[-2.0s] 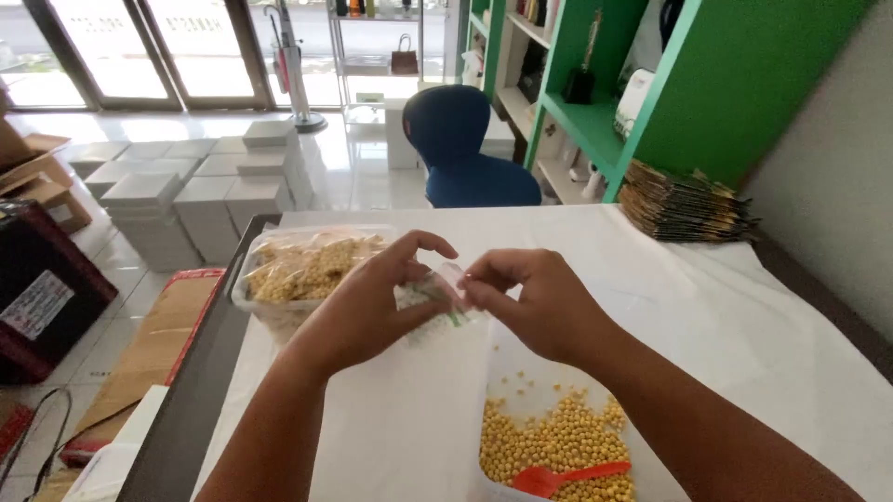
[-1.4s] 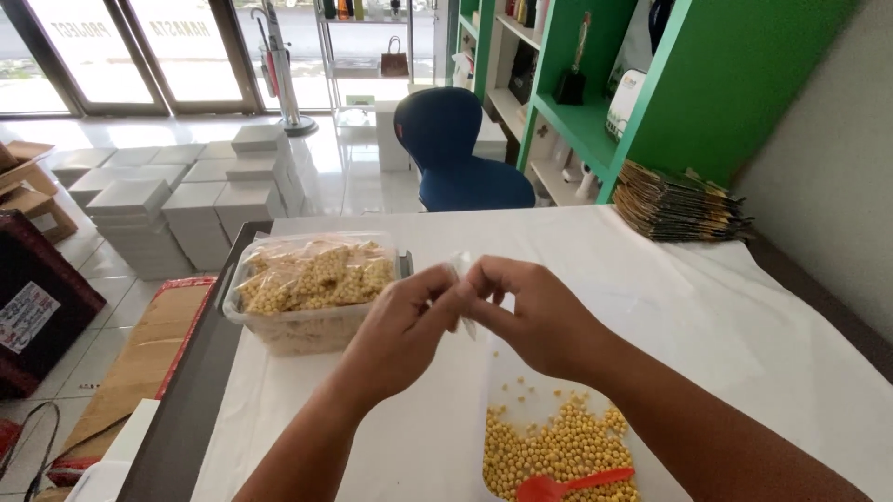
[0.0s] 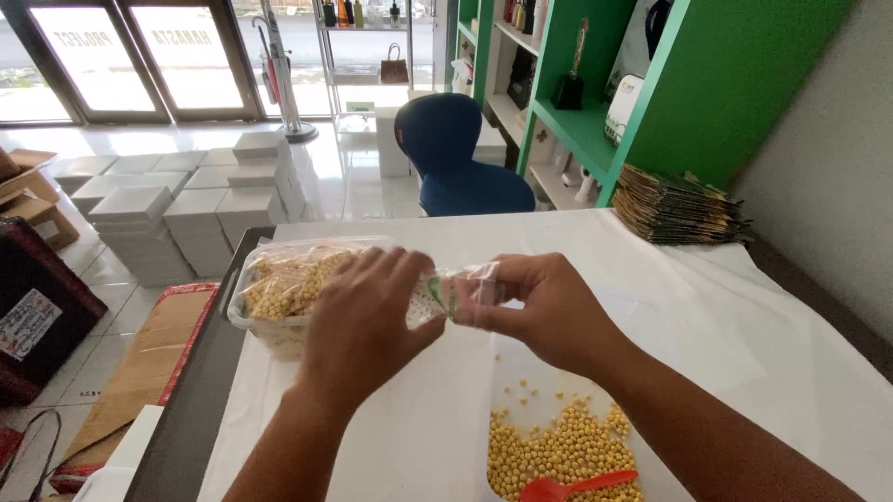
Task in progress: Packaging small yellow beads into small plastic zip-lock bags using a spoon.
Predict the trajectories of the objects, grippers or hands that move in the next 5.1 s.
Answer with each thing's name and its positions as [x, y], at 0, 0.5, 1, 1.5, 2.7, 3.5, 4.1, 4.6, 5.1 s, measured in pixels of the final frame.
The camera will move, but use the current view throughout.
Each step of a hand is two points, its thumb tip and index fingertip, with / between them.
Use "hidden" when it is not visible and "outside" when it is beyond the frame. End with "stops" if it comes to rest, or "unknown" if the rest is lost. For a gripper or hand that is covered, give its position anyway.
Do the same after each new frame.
clear packet with green print: [440, 293] [407, 313] [311, 483] stops
stack of small zip-lock bags: [479, 283] [454, 287] [434, 398] [405, 389] stops
small clear zip-lock bag: hidden hidden hidden hidden hidden [561, 316] [605, 361] [602, 365] [595, 367]
left hand: [443, 315]/[427, 274] [447, 341]/[403, 286] [355, 419]/[347, 383] [393, 408]/[382, 390] [371, 404]/[378, 416] [550, 305]/[553, 306] [623, 368]/[581, 387] [591, 378]/[584, 392] [621, 392]/[621, 339]
right hand: [453, 311]/[457, 307] [471, 276]/[460, 275] [435, 380]/[446, 382] [434, 359]/[429, 327] [440, 381]/[433, 352] [569, 323]/[560, 333] [603, 362]/[602, 385] [604, 375]/[618, 393] [619, 363]/[636, 363]

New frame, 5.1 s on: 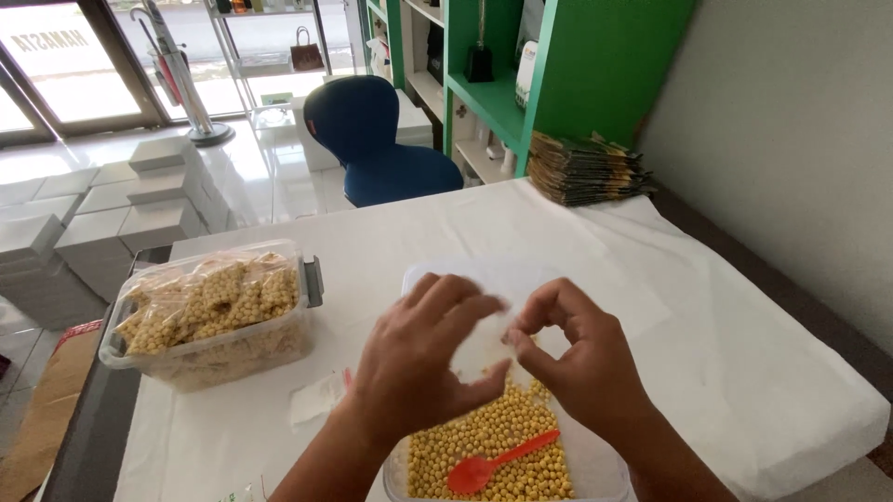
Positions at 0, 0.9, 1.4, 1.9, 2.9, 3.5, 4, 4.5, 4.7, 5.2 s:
red plastic spoon: [494, 464] [494, 464] [496, 472] [483, 426] [502, 431] [547, 318] [539, 314] [529, 319] [517, 321] [537, 407]
small clear zip-lock bag: [491, 342] [481, 314] [475, 306] [471, 307] [468, 328] [472, 332] [469, 335] [480, 338] [476, 337] [473, 310]
left hand: [512, 364]/[506, 311] [496, 327]/[497, 284] [489, 324]/[485, 276] [487, 320]/[483, 271] [493, 349]/[489, 306] [496, 349]/[495, 317] [498, 361]/[495, 319] [502, 361]/[497, 318] [500, 358]/[494, 313] [491, 319]/[481, 281]
right hand: [513, 334]/[529, 331] [515, 311]/[525, 293] [509, 429]/[508, 428] [533, 392]/[533, 408] [526, 394]/[530, 414] [585, 306]/[576, 319] [571, 302]/[572, 317] [551, 311]/[572, 326] [544, 309]/[558, 322] [545, 368]/[553, 380]

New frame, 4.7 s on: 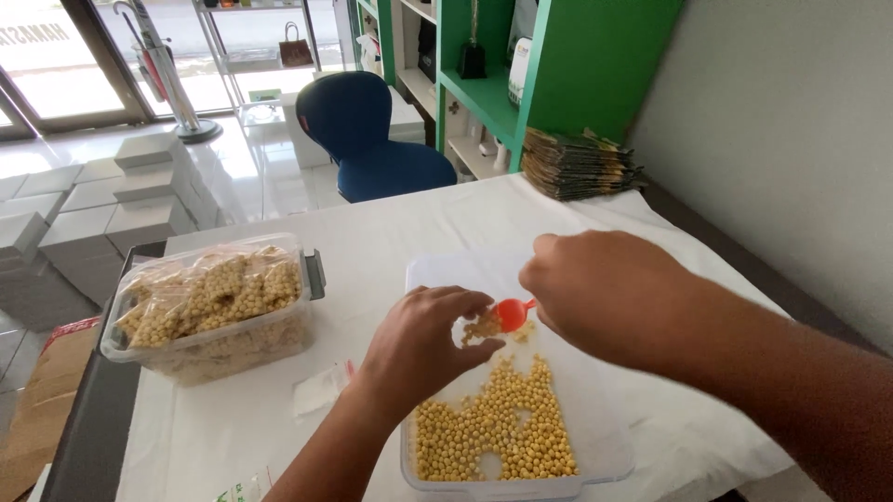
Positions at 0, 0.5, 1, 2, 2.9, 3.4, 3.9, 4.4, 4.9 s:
red plastic spoon: [520, 310] [535, 395] [526, 428] [545, 300] [537, 284] [449, 418] [487, 413] [548, 305] [537, 292]
small clear zip-lock bag: [480, 326] [478, 299] [482, 313] [480, 325] [472, 297] [478, 299] [468, 313] [468, 322] [475, 320]
left hand: [503, 346]/[497, 303] [496, 307]/[485, 271] [498, 328]/[492, 288] [504, 342]/[496, 303] [484, 303]/[479, 281] [488, 304]/[485, 272] [482, 315]/[485, 285] [493, 331]/[490, 298] [496, 332]/[491, 295]
right hand: [548, 296]/[560, 310] [546, 356]/[554, 368] [531, 405]/[531, 407] [570, 286]/[575, 300] [577, 266]/[591, 285] [500, 395]/[478, 397] [519, 377]/[517, 386] [590, 289]/[593, 307] [568, 280]/[575, 299]

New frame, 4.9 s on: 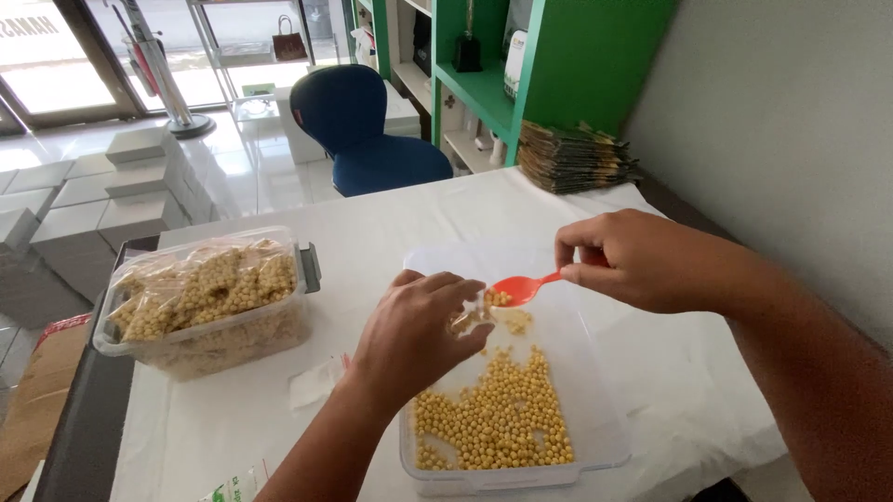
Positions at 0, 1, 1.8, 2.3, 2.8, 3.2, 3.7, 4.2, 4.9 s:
red plastic spoon: [532, 286] [516, 396] [485, 443] stops
small clear zip-lock bag: [470, 315] [462, 310] [463, 366] [473, 375] [475, 350] [477, 328] [479, 324] [487, 333] [468, 334]
left hand: [491, 327]/[486, 290] [476, 311]/[465, 291] [460, 284]/[435, 296] [450, 285]/[430, 292] [476, 373]/[469, 328] [475, 321]/[479, 317] [480, 306]/[483, 309] [486, 310]/[485, 313] [458, 308]/[463, 310]
right hand: [564, 273]/[570, 293] [531, 368]/[536, 374] [470, 348]/[466, 341] [489, 353]/[482, 341] [492, 374]/[454, 327] [492, 304]/[493, 309] [497, 305]/[498, 317] [495, 308]/[499, 320] [506, 312]/[519, 325]

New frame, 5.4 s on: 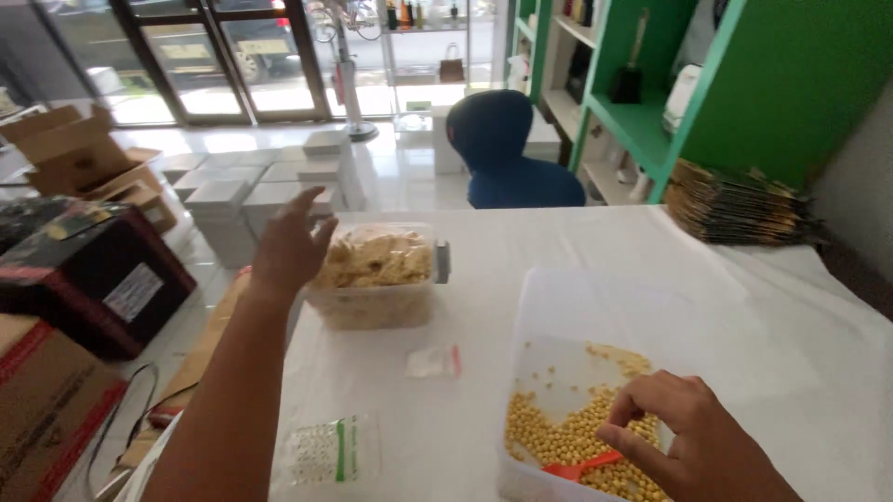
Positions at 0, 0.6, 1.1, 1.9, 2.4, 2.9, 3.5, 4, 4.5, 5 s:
small clear zip-lock bag: [438, 288] [328, 242] stops
small clear zip-lock bag: hidden hidden hidden [577, 334] [609, 354] [640, 374] [623, 368] [622, 376] [619, 370] [608, 352]
left hand: [334, 221]/[322, 187] [401, 323]/[407, 327] [413, 381]/[410, 387] [567, 327]/[568, 342] [611, 351]/[622, 321] [634, 374]/[619, 391] [618, 353]/[605, 373] [620, 365]/[604, 377] [610, 359]/[592, 372] [617, 368]/[631, 328]
right hand: [597, 426]/[614, 437] [601, 430]/[618, 436] [604, 437]/[625, 436] [607, 382]/[601, 353] [626, 365]/[610, 372] [603, 380]/[604, 396] [620, 374]/[613, 393] [618, 383]/[631, 408] [617, 370]/[630, 396] [608, 344]/[631, 372]

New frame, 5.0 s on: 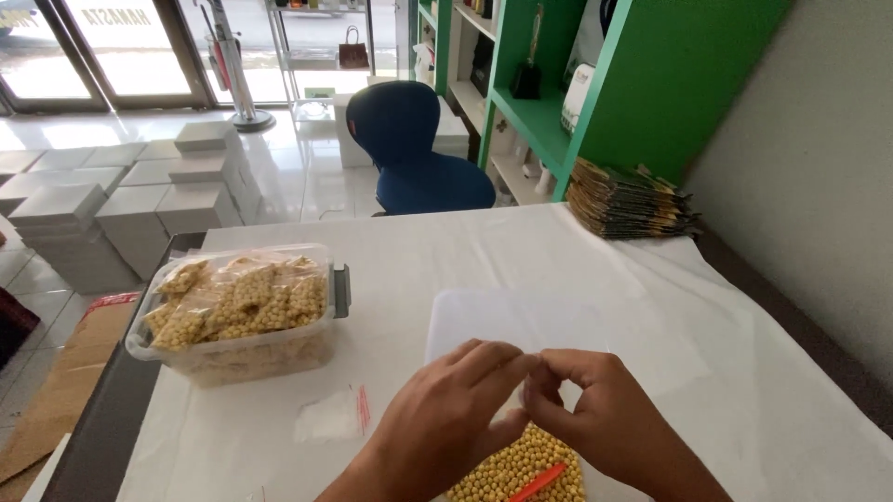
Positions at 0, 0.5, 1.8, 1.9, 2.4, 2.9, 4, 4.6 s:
red plastic spoon: [533, 488] [533, 488] [533, 488] [533, 488] [491, 485] outside [581, 381] [560, 383]
small clear zip-lock bag: [522, 395] [534, 410] [504, 385] [509, 384] [508, 380] [504, 380] [505, 400] [514, 395]
left hand: [532, 414]/[543, 368] [538, 414]/[551, 380] [520, 395]/[522, 370] [521, 395]/[519, 366] [520, 393]/[514, 367] [519, 394]/[507, 364] [518, 414]/[520, 375] [540, 430]/[523, 370]
right hand: [521, 382]/[547, 411] [533, 383]/[536, 412] [564, 387]/[582, 414] [547, 441]/[544, 452] [541, 483]/[548, 481] [543, 484]/[554, 498] [624, 365]/[615, 383] [592, 376]/[597, 395]

